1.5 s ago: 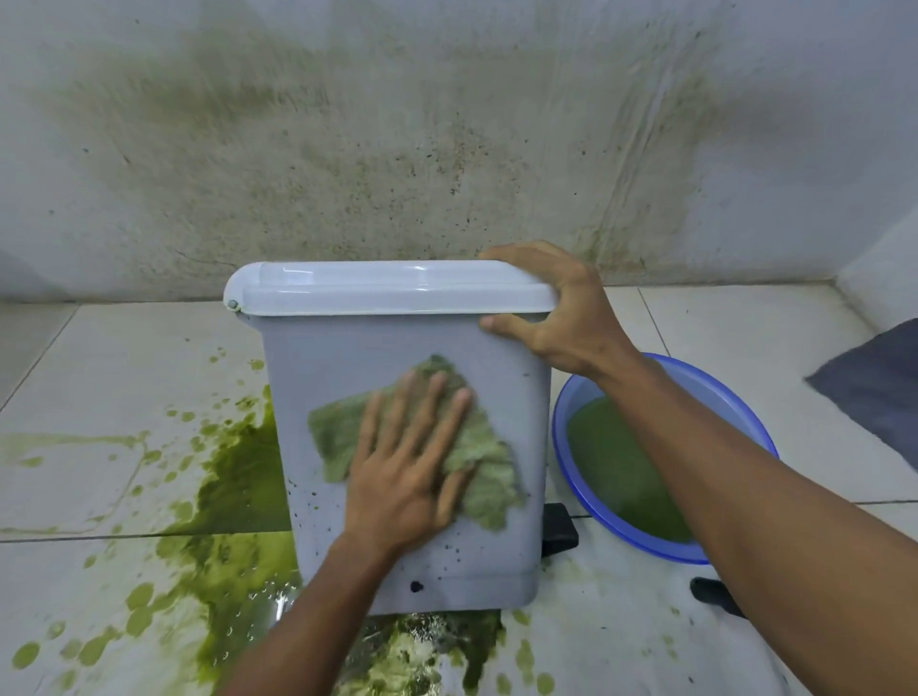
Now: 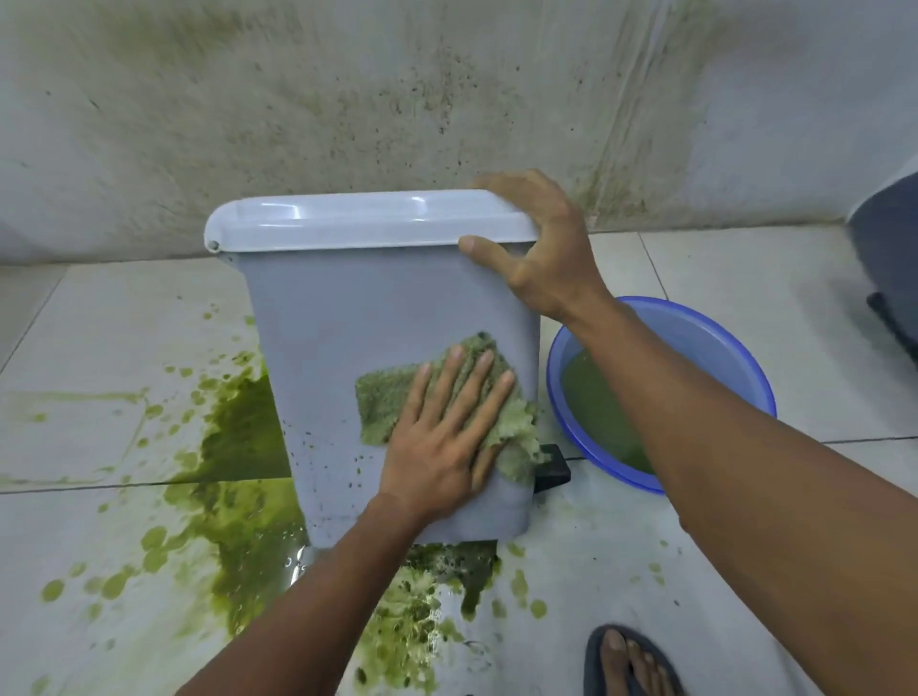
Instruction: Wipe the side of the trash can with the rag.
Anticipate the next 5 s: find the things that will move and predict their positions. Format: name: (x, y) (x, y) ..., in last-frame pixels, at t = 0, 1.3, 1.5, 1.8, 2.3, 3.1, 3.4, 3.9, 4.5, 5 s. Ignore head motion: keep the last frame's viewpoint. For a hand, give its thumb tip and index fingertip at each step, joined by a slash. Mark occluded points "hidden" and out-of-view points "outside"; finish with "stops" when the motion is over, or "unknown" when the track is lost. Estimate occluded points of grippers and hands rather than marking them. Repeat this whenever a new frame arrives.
green rag: (452, 406) (480, 476) (478, 431) (428, 454) (399, 514) (349, 355) (347, 429) (359, 452) (370, 493) (362, 444)
left hand: (499, 424)/(501, 367) (510, 487)/(537, 444) (510, 451)/(527, 398) (460, 469)/(481, 413) (429, 535)/(443, 478) (382, 358)/(357, 295) (390, 431)/(364, 373) (380, 451)/(333, 403) (389, 490)/(333, 446) (380, 436)/(321, 392)

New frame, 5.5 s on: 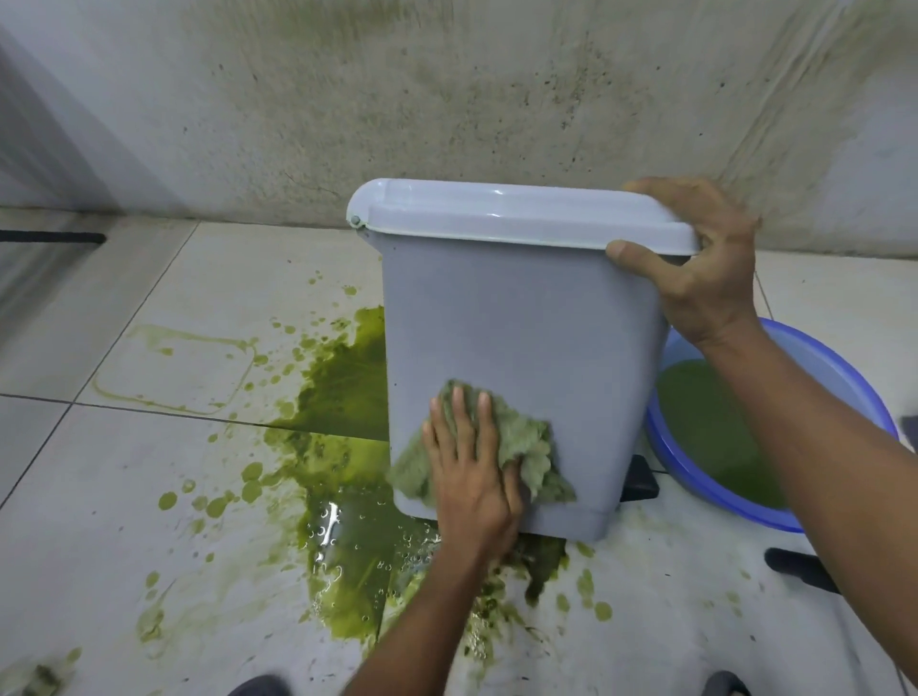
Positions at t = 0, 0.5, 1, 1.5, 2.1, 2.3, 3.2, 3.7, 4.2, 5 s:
green rag: (482, 451) (485, 518) (455, 361) (451, 468) (500, 481) (507, 369) (546, 469) (463, 322) (452, 320) (400, 304)
left hand: (511, 442)/(475, 387) (508, 529)/(510, 466) (480, 368)/(457, 305) (471, 475)/(477, 412) (513, 508)/(537, 439) (534, 385)/(544, 314) (569, 494)/(594, 428) (484, 336)/(461, 262) (463, 313)/(401, 273) (383, 333)/(358, 308)
right hand: (612, 240)/(628, 198) (613, 238)/(629, 196) (614, 234)/(628, 191) (612, 236)/(627, 192) (612, 237)/(627, 194) (614, 235)/(629, 195) (612, 237)/(627, 196) (612, 241)/(628, 197) (612, 241)/(628, 197) (620, 261)/(637, 211)

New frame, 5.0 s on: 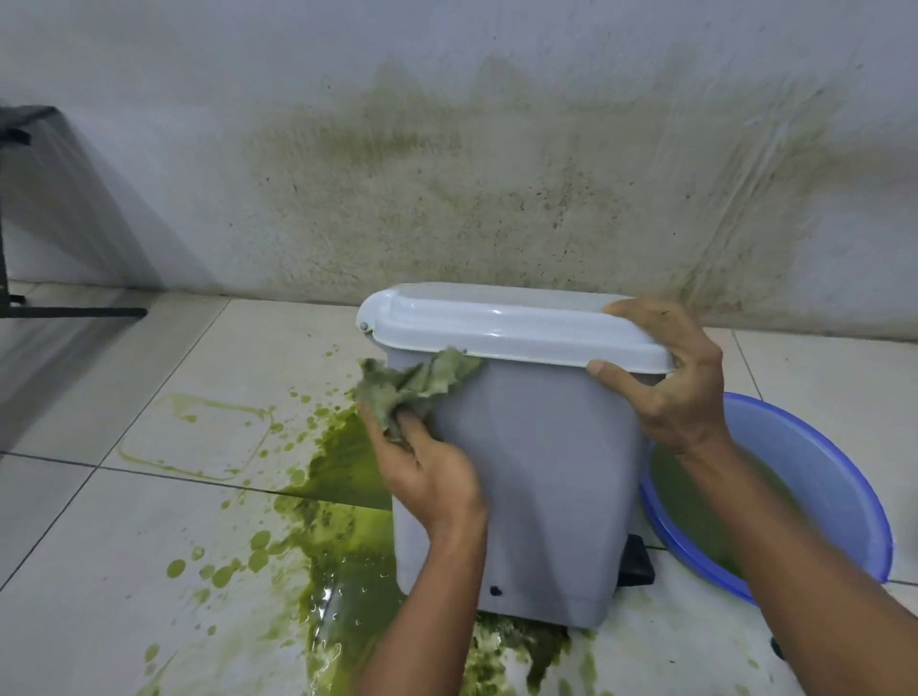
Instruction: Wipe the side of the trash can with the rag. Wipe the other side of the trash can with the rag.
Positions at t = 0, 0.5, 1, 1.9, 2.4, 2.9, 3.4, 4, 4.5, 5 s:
gray pedal trash can with white lid: (519, 448) (513, 487) (519, 497) (563, 482) (569, 501) (557, 472) (549, 459) (541, 429) (542, 406) (542, 407)
green rag: (410, 387) (519, 346) (459, 403) (538, 402) (633, 272) (583, 384) (557, 456) (556, 397) (554, 388) (521, 594)
left hand: (396, 413)/(374, 390) (564, 329)/(558, 337) (435, 384)/(423, 345) (539, 409)/(538, 357) (604, 248)/(594, 228) (547, 398)/(546, 345) (593, 476)/(627, 426) (585, 413)/(612, 360) (577, 401)/(601, 347) (529, 610)/(589, 590)
right hand: (594, 357)/(608, 316) (620, 365)/(641, 396) (659, 413)/(647, 400) (555, 538)/(561, 363) (651, 369)/(643, 254) (618, 273)/(608, 266) (610, 247)/(590, 257) (605, 281)/(610, 238) (613, 266)/(614, 231) (612, 266)/(616, 229)

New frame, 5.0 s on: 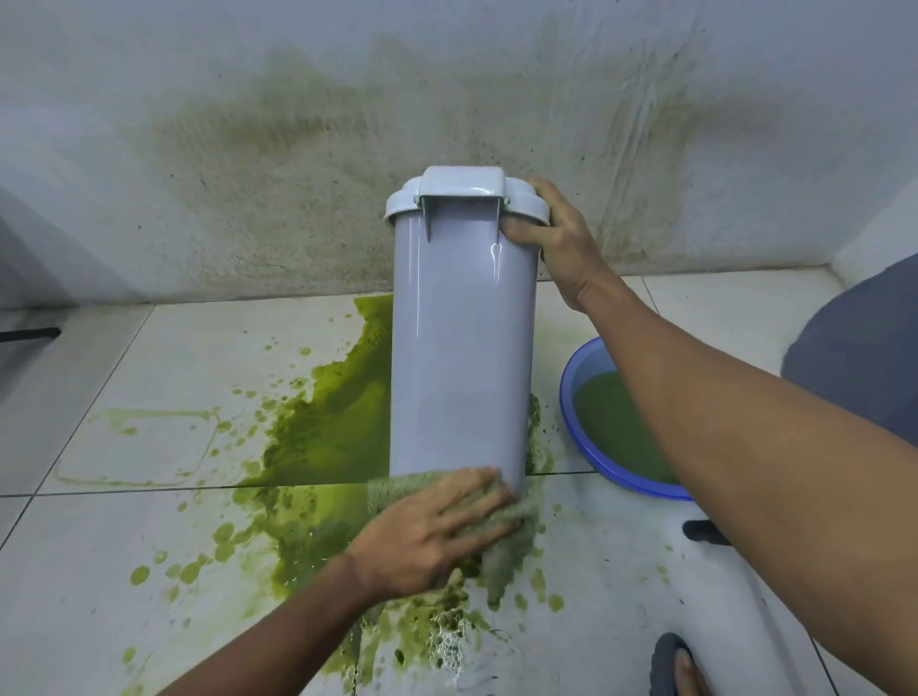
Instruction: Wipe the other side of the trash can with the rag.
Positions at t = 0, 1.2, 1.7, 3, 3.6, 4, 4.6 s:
gray pedal trash can with white lid: (462, 359) (463, 359) (462, 364) (461, 378) (463, 416) (464, 447) (509, 451)
green rag: (462, 519) (464, 427) (462, 314) (454, 519) (465, 216) (455, 257) (475, 299)
left hand: (470, 531)/(517, 504) (490, 438)/(516, 396) (469, 319)/(497, 271) (466, 519)/(508, 501) (447, 199)/(457, 195) (435, 243)/(452, 239) (449, 291)/(455, 269)
right hand: (503, 225)/(505, 192) (500, 228)/(502, 194) (504, 232)/(507, 198) (500, 245)/(498, 203) (502, 285)/(492, 229) (490, 263)/(481, 260) (571, 354)/(521, 291)

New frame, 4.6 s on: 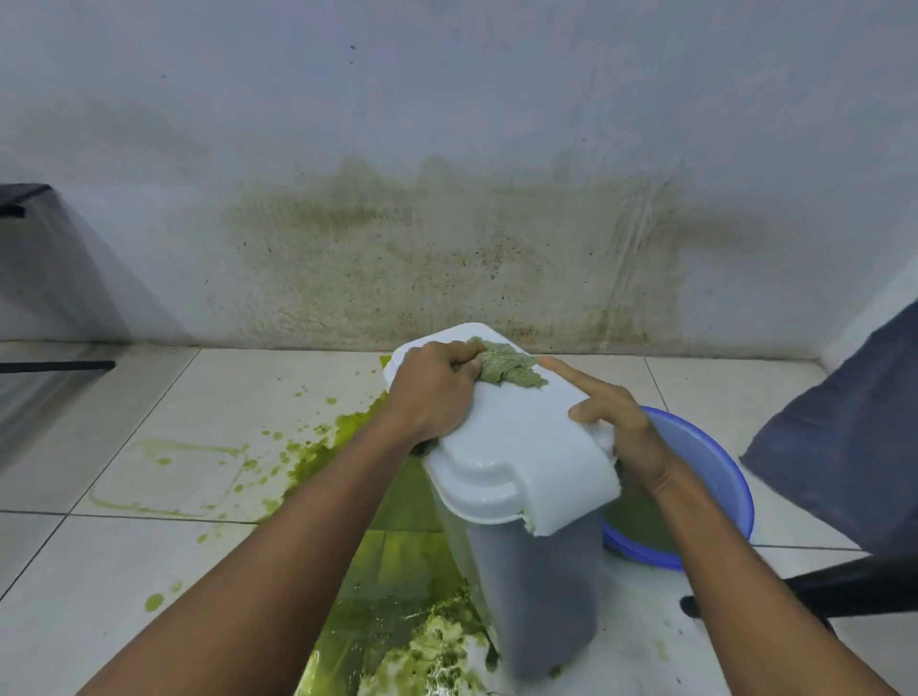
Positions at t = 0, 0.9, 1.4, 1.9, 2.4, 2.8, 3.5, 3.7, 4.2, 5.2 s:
gray pedal trash can with white lid: (516, 495) (483, 469) (487, 448) (477, 436) (466, 415) (469, 442) stops
green rag: (495, 366) (461, 359) (455, 399) (451, 391) (447, 347) (448, 356) (497, 394) (532, 429) (545, 471) (530, 584)
left hand: (475, 359)/(480, 341) (444, 365)/(448, 343) (479, 372)/(486, 336) (473, 359)/(454, 338) (458, 306)/(443, 308) (458, 312)/(446, 309) (507, 416)/(502, 372) (526, 455)/(541, 415) (520, 487)/(552, 452) (525, 586)/(546, 579)
right hand: (570, 415)/(533, 363) (410, 501)/(478, 401) (482, 496)/(484, 376) (518, 451)/(475, 352) (518, 356)/(484, 311) (516, 361)/(487, 327) (504, 334)/(499, 325) stops

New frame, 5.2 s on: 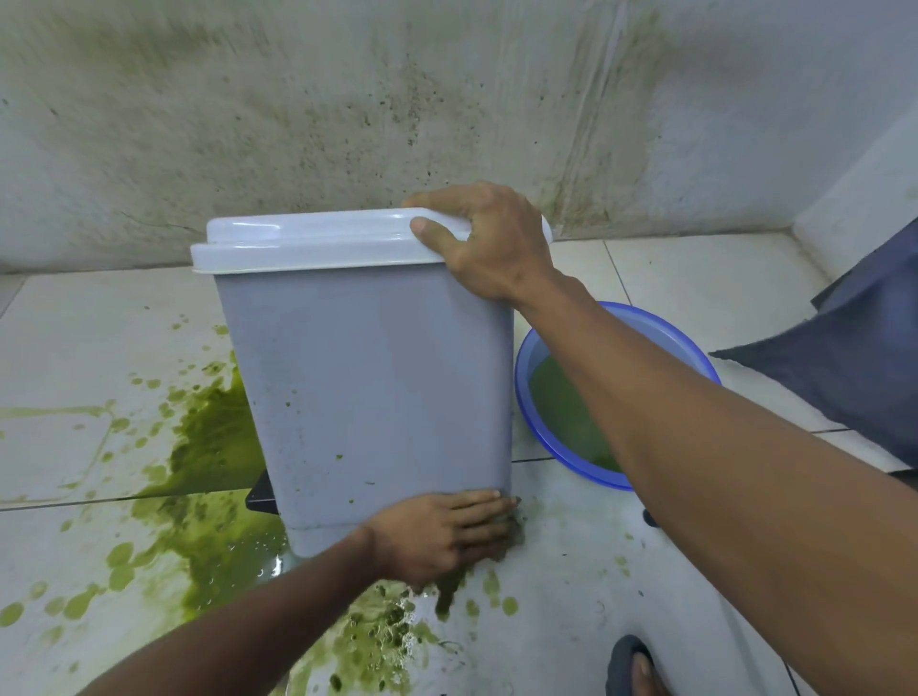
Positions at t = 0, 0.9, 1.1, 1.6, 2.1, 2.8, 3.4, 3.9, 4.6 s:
green rag: (480, 534) (466, 437) (458, 361) (449, 444) (446, 508) (399, 532) (390, 520) (435, 411) (368, 402)
left hand: (474, 539)/(499, 522) (435, 445)/(474, 409) (416, 373)/(456, 325) (422, 451)/(452, 412) (412, 529)/(456, 493) (383, 537)/(412, 523) (368, 512)/(411, 487) (423, 440)/(428, 389) (335, 432)/(350, 369)
right hand: (420, 213)/(410, 199) (421, 213)/(411, 197) (418, 215)/(410, 197) (420, 217)/(408, 199) (422, 216)/(408, 197) (421, 215)/(411, 199) (424, 217)/(408, 200) (422, 218)/(410, 200) (385, 265)/(403, 205)

